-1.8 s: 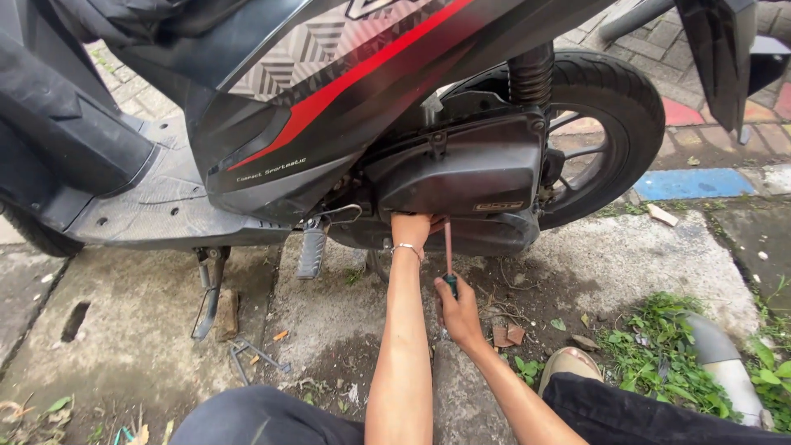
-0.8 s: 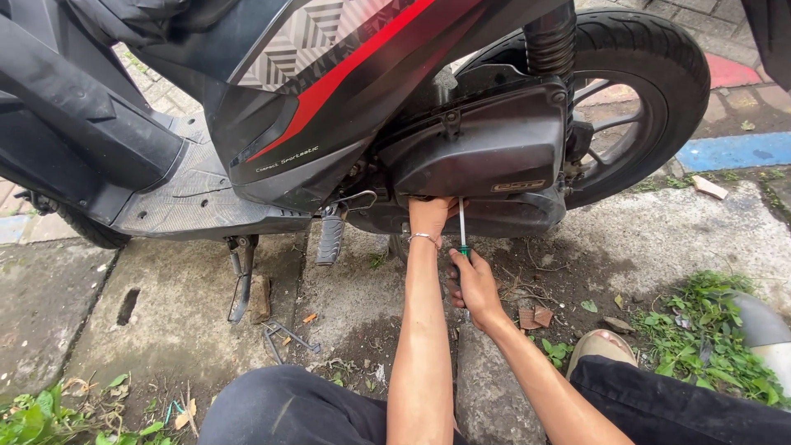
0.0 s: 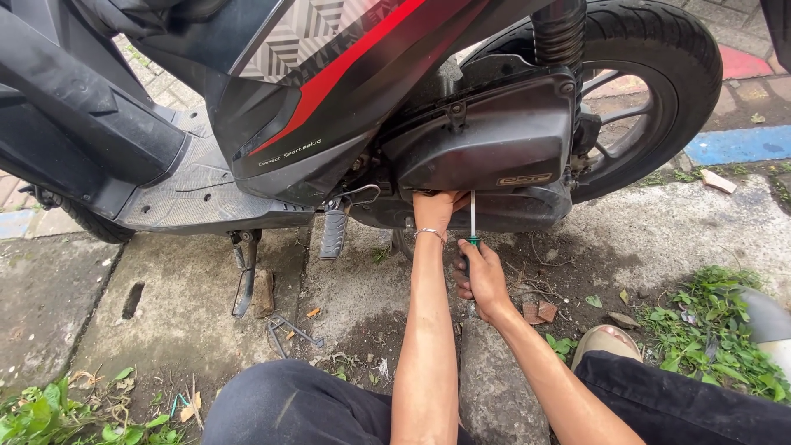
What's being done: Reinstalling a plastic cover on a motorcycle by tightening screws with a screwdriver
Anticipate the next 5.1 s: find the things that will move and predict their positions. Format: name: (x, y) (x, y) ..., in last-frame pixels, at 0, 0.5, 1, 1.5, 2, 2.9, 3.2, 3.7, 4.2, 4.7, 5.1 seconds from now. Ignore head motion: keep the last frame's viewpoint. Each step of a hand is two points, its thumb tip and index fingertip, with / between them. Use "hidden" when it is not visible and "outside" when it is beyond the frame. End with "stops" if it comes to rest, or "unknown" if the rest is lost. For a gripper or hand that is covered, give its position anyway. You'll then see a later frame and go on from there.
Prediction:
left hand: (446, 189)/(449, 182) (448, 188)/(449, 181) (448, 188)/(449, 180) (449, 190)/(448, 183) (446, 187)/(446, 180) (458, 180)/(457, 172) stops
right hand: (462, 241)/(461, 252) (458, 244)/(458, 255) (456, 243)/(459, 253) (468, 231)/(459, 235) (486, 227)/(462, 226) (482, 228)/(455, 236) stops

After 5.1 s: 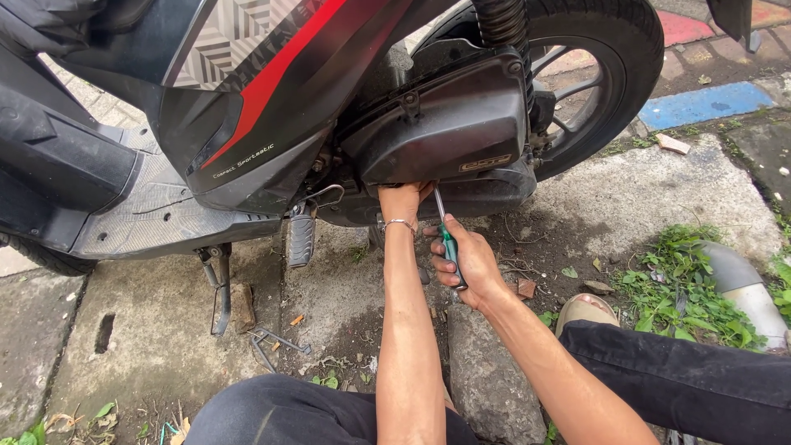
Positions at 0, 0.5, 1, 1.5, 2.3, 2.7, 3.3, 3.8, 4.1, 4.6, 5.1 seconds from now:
right hand: (448, 216)/(424, 231) (447, 215)/(425, 229) (448, 215)/(424, 228) (445, 221)/(424, 235) (448, 215)/(425, 230) (448, 216)/(425, 231) (449, 214)/(426, 230) (456, 208)/(437, 215) (453, 214)/(439, 215) (435, 220)/(433, 221) (440, 222)/(440, 217)

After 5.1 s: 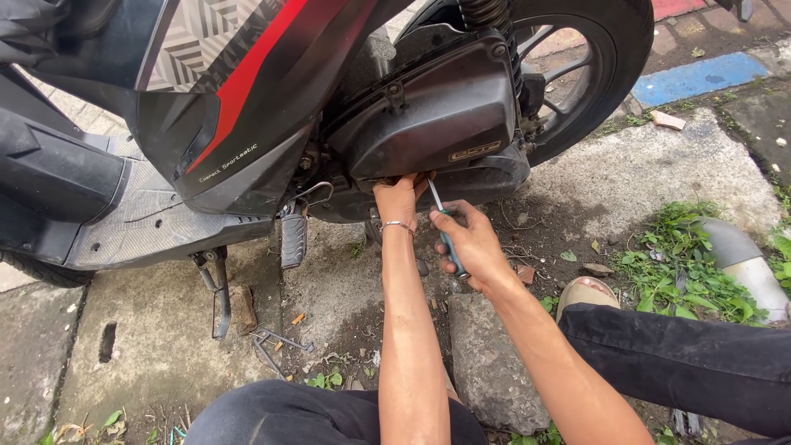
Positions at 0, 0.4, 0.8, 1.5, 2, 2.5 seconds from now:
green-handled screwdriver: (445, 227) (438, 219) (445, 228) (471, 235) (458, 233) (474, 222)
left hand: (423, 159)/(416, 156) (414, 160)/(407, 165) (396, 220)/(395, 219) (412, 210)/(409, 204) (415, 189)/(414, 202) (413, 166)/(408, 163)
right hand: (435, 215)/(434, 210) (437, 196)/(423, 203) (430, 236)/(441, 234) (471, 249)/(474, 237) (446, 245)/(451, 230) (481, 245)/(474, 215)

